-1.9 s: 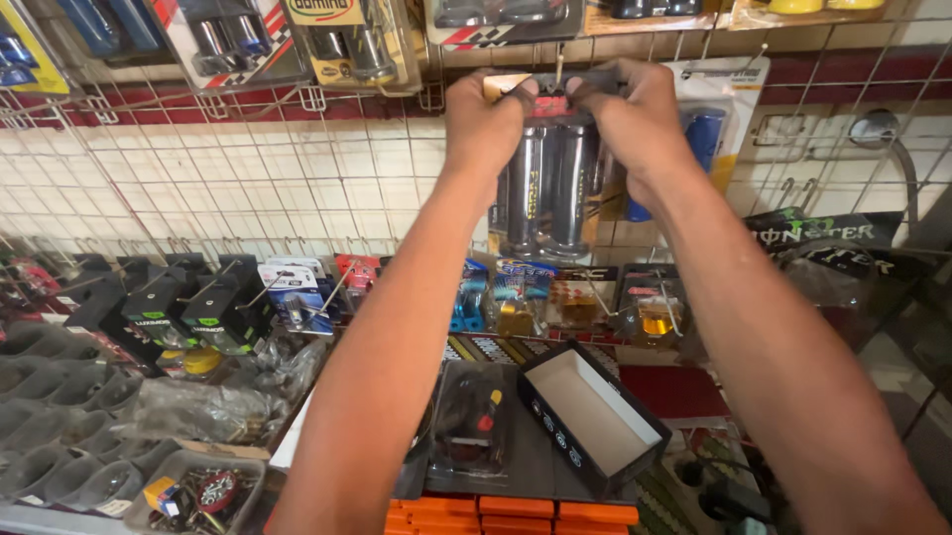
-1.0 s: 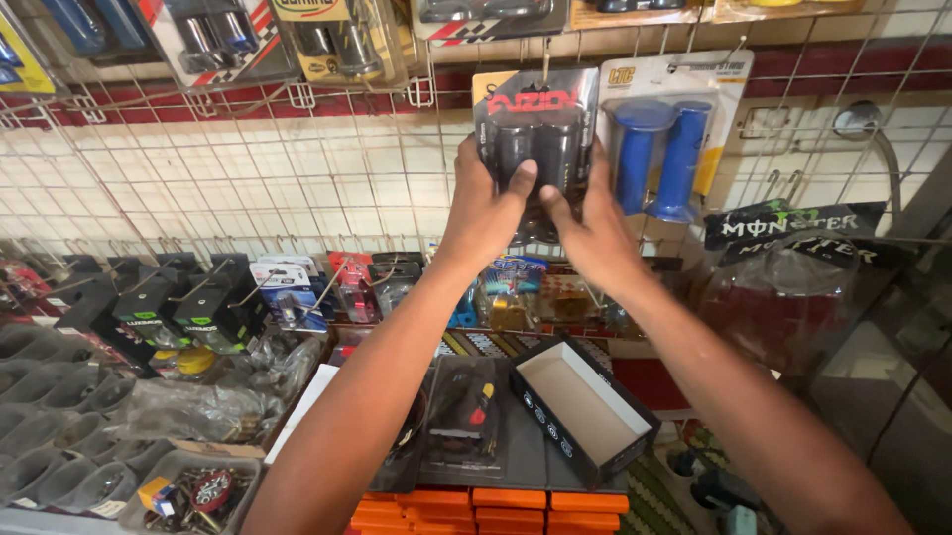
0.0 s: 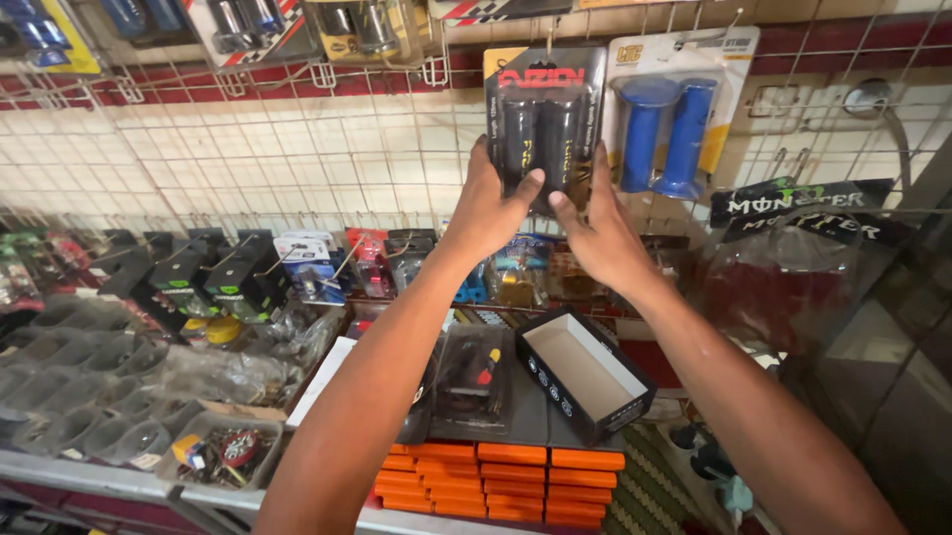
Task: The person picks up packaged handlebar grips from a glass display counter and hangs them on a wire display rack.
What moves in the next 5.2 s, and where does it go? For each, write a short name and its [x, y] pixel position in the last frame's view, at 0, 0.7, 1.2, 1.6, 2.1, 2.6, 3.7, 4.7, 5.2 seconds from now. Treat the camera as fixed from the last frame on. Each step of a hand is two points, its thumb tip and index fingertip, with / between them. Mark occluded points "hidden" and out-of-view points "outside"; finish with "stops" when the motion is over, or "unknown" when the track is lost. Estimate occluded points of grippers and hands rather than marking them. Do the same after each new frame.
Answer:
pack of black handlebar grips with red logo: [543, 131] [434, 84] stops
left hand: [540, 174]/[500, 132] [476, 294]/[438, 215] outside outside outside unknown
right hand: [553, 196]/[604, 139] [508, 351]/[507, 275] outside outside outside unknown

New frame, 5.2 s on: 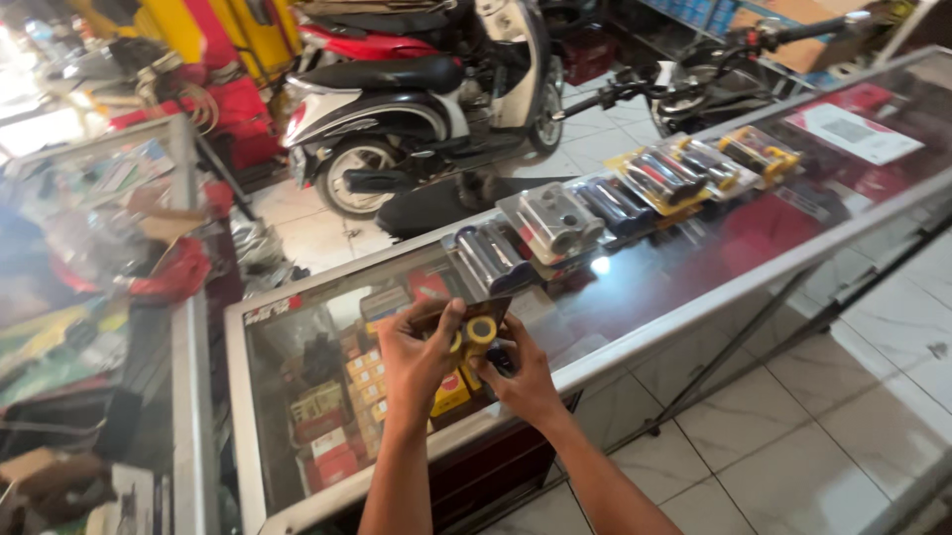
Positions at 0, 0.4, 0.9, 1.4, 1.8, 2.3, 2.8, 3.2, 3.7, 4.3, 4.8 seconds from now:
pack of yellow handlebar grips: [469, 330] [563, 368] [831, 496] outside hidden hidden hidden hidden hidden hidden hidden
left hand: [458, 299]/[460, 305] [523, 341]/[527, 344] [718, 501]/[715, 475] [836, 531]/[866, 526] outside unknown
right hand: [472, 360]/[488, 311] [545, 398]/[575, 348] [694, 514]/[767, 470] outside outside outside unknown

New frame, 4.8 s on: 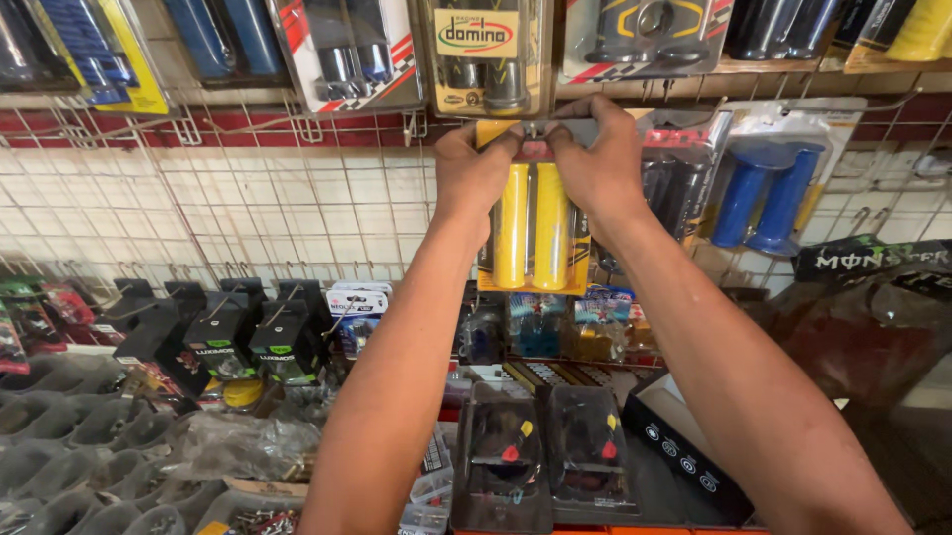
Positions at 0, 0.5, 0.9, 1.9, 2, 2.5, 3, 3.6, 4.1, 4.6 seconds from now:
pack of yellow handlebar grips: [533, 211] [536, 208] [535, 190] [522, 199] [522, 198] [527, 180] [543, 172] [533, 176] [535, 181] [544, 194]
left hand: [519, 131]/[528, 130] [515, 130]/[523, 123] [512, 123]/[509, 125] [511, 115]/[486, 114] [511, 117]/[488, 116] [516, 128]/[497, 130] [522, 121]/[500, 122] [520, 139]/[480, 125] [510, 193]/[476, 158] [546, 306]/[524, 280]
right hand: [555, 129]/[559, 120] [554, 123]/[556, 114] [553, 118]/[564, 101] [523, 141]/[558, 107] [517, 150]/[555, 101] [518, 188]/[545, 124] [512, 204]/[546, 126] [524, 213]/[552, 132] [528, 251]/[543, 159] [631, 373]/[601, 314]

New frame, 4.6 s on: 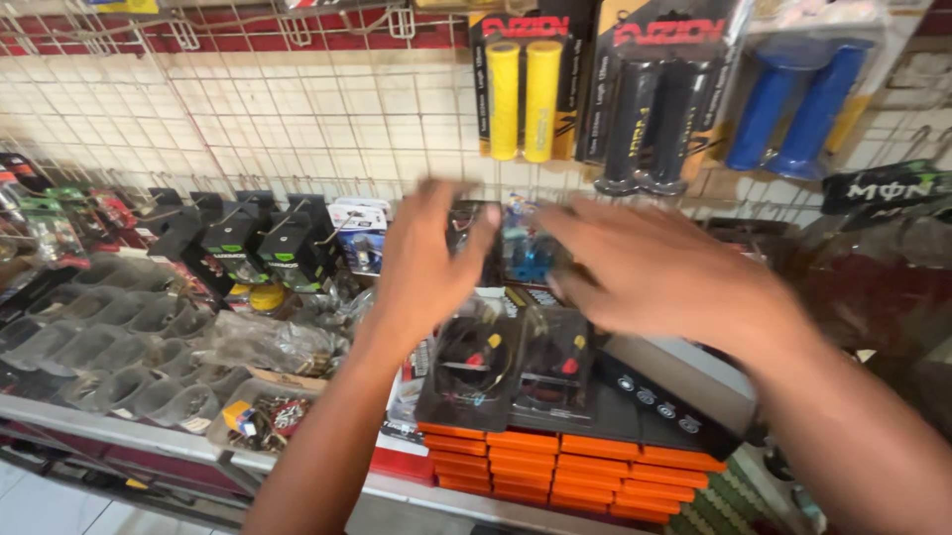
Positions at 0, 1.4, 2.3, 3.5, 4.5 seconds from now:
left hand: [491, 216]/[472, 187] [382, 522]/[352, 464] outside unknown
right hand: [579, 290]/[562, 229] outside/[420, 491] outside unknown

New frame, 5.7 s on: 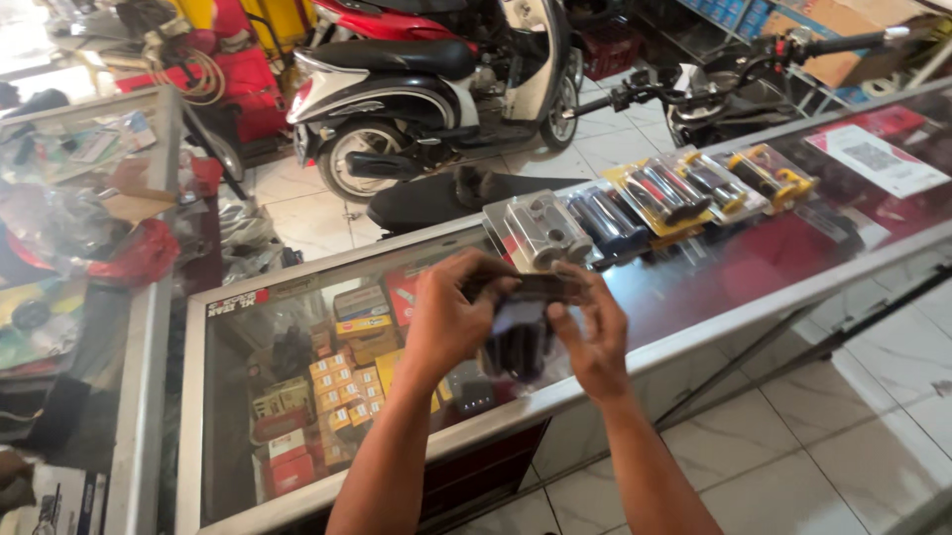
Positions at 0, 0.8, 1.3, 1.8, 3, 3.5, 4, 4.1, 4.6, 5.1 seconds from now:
pack of dark handlebar grips with blue ends: [521, 324] [725, 477] outside outside hidden hidden hidden hidden hidden hidden
left hand: [507, 283]/[509, 274] [750, 424]/[752, 415] outside outside unknown
right hand: [552, 309]/[559, 271] [800, 439]/[788, 437] outside outside unknown

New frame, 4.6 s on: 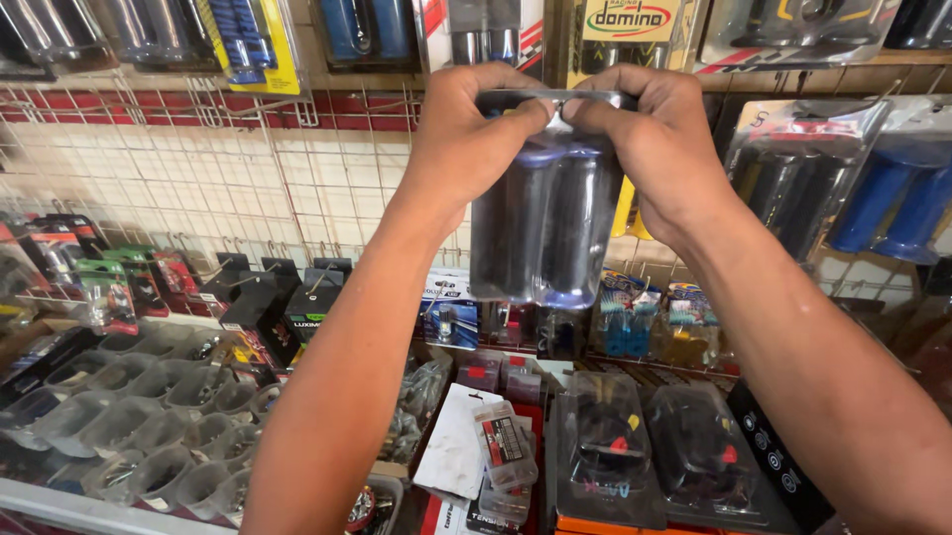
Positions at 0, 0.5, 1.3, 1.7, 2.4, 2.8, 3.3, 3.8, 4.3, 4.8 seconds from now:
pack of black handlebar grips with red logo: [788, 186] [788, 186] [788, 186] [788, 186] [788, 186] [794, 184] [860, 192] [798, 182] [816, 177] [816, 177]
pack of dark handlebar grips with blue ends: [544, 205] [542, 209] [523, 185] [528, 195] [525, 186] [529, 188] [534, 193] [533, 190] [540, 203] [537, 215]
left hand: [546, 108]/[550, 99] [538, 120]/[542, 112] [516, 115]/[509, 109] [522, 120]/[515, 114] [520, 118]/[512, 113] [520, 120]/[509, 116] [525, 127]/[516, 122] [523, 126]/[515, 121] [534, 121]/[529, 108] [524, 129]/[522, 115]
right hand: [573, 113]/[568, 107] [565, 120]/[561, 116] [539, 114]/[545, 118] [545, 120]/[548, 118] [618, 151]/[645, 124] [718, 207]/[906, 134] [837, 220]/[872, 142] [734, 203]/[890, 136] [795, 196]/outside [659, 223]/[664, 181]

